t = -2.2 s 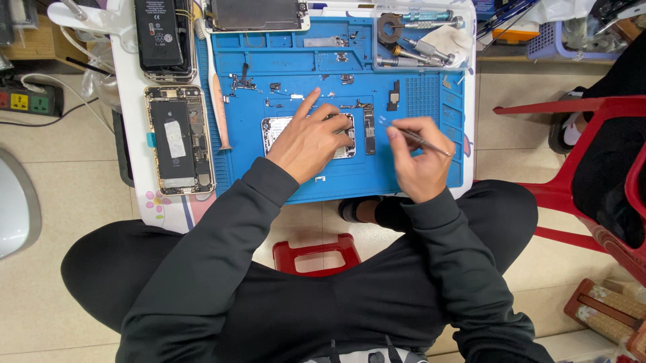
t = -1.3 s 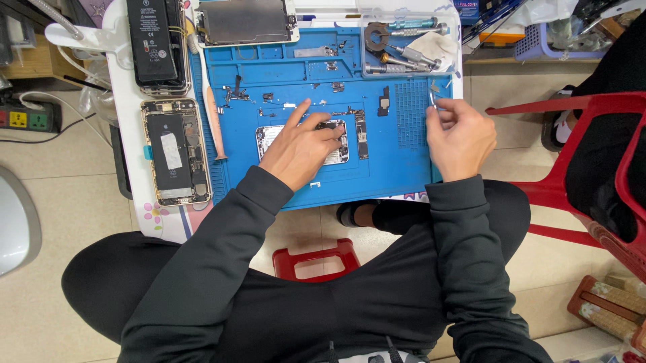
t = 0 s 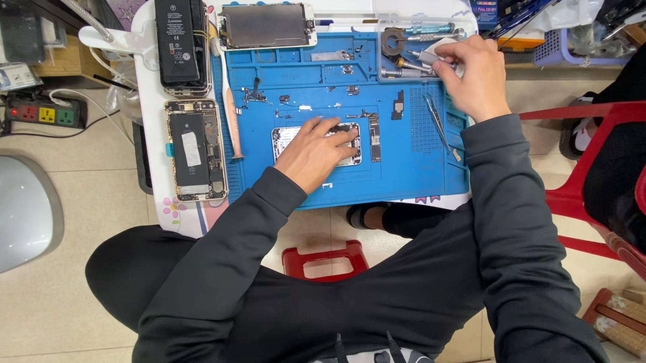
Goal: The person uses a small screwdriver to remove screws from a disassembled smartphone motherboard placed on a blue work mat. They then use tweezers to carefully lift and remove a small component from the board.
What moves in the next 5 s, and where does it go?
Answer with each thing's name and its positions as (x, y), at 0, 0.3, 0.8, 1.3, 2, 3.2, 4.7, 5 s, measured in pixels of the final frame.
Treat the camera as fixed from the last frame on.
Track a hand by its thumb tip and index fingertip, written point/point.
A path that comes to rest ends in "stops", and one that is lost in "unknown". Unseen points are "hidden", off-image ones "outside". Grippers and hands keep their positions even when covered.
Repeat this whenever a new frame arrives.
silver precision screwdriver: (434, 59) (443, 54) (395, 142) (387, 137) (384, 141) (376, 146) (371, 136) (371, 137)
right hand: (437, 62)/(437, 50) (447, 58)/(448, 48) (393, 139)/(394, 137) (379, 139)/(378, 134) (372, 142)/(373, 142) (367, 146)/(369, 143) (370, 137)/(365, 127) (370, 139)/(362, 127)

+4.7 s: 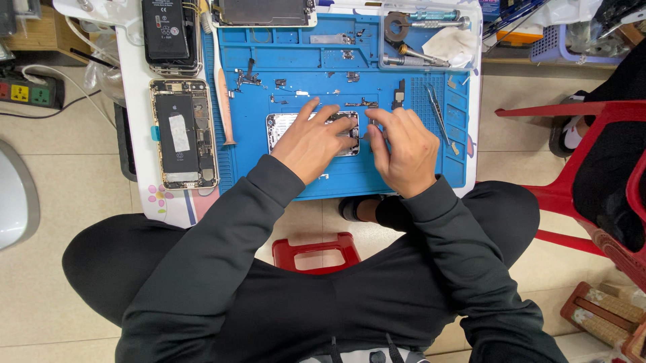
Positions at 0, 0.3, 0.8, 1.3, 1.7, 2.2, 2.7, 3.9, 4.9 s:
silver precision screwdriver: (374, 124) (375, 125) (371, 129) (374, 124) (374, 123) (368, 127) (369, 128) (442, 42) (427, 47)
right hand: (372, 126)/(366, 114) (372, 128)/(363, 114) (366, 129)/(362, 119) (368, 131)/(363, 116) (370, 130)/(364, 111) (368, 130)/(358, 117) (367, 129)/(359, 117) (450, 45)/(448, 37) (440, 117)/(442, 113)

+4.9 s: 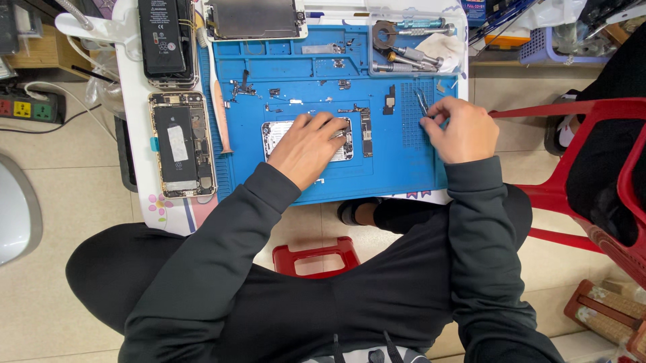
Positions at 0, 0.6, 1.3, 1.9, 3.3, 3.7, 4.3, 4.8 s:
curved metal tweezers: (427, 111) (436, 127) (426, 136) (399, 141) (345, 188) (345, 187) (345, 188) (391, 148)
left hand: (325, 149)/(339, 142) (326, 151)/(339, 141) (331, 151)/(339, 140) (331, 152)/(339, 141) (334, 152)/(339, 141) (333, 152)/(338, 140) (333, 153)/(338, 142) (341, 146)/(339, 144)
right hand: (429, 120)/(432, 116) (441, 123)/(435, 107) (437, 133)/(424, 124) (378, 142)/(376, 148) (332, 188)/(332, 190) (332, 187)/(332, 190) (330, 189)/(332, 191) (368, 146)/(368, 147)

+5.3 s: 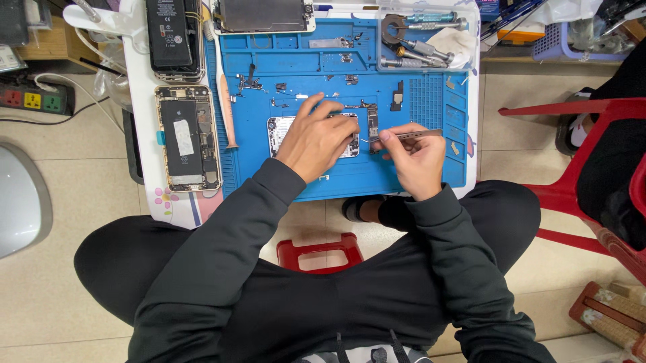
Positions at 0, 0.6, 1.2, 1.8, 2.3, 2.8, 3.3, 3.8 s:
curved metal tweezers: (404, 136) (411, 134) (422, 148) (417, 150) (416, 150) (414, 146) (410, 134) (394, 134)
tiny metal phone component: (360, 139) (368, 141) (369, 132) (375, 132) (375, 132) (372, 133) (370, 128) hidden
left hand: (351, 135)/(353, 134) (363, 137)/(363, 138) (359, 128)/(364, 131) (362, 131)/(366, 133) (363, 131)/(365, 133) (362, 131)/(366, 132) (347, 142)/(350, 128) (348, 144)/(347, 132)
right hand: (381, 132)/(381, 134) (389, 130)/(387, 135) (393, 134)/(397, 135) (389, 135)/(391, 137) (387, 136)/(388, 137) (389, 135)/(390, 136) (390, 127)/(387, 130) (375, 128)/(374, 132)

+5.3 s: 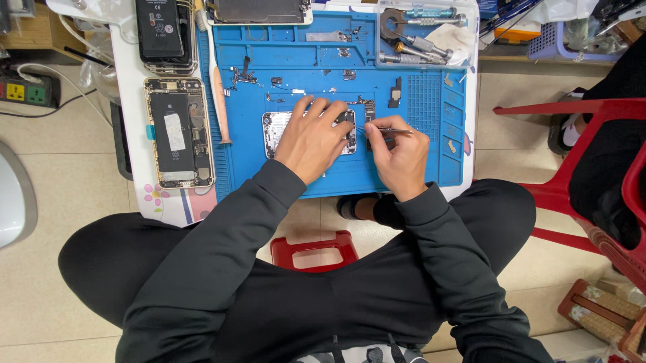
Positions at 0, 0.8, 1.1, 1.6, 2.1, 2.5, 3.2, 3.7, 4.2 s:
curved metal tweezers: (387, 130) (386, 130) (386, 131) (386, 131) (387, 130) (388, 131) (385, 133) (375, 135) (372, 132)

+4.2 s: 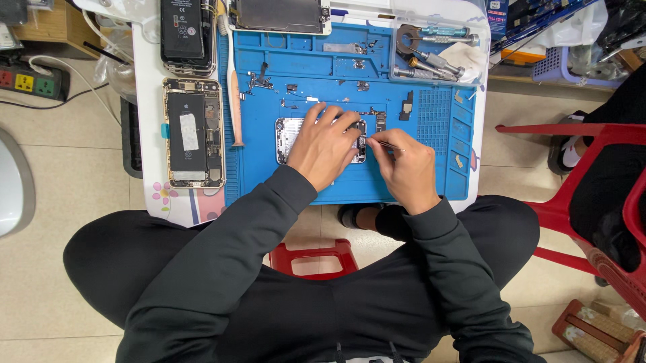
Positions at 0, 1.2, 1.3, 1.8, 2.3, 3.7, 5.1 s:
curved metal tweezers: (384, 143) (409, 132) (409, 132) (408, 133) (407, 133) (397, 136) (435, 136)
left hand: (355, 150)/(354, 135) (353, 150)/(356, 139) (354, 150)/(357, 139) (355, 149)/(357, 139) (356, 148)/(358, 140) (347, 154)/(350, 136) (369, 137)/(363, 136)
right hand: (371, 140)/(373, 143) (392, 128)/(388, 131) (391, 128)/(388, 131) (391, 129)/(388, 131) (390, 129)/(386, 132) (379, 132)/(376, 135) (414, 132)/(407, 135)

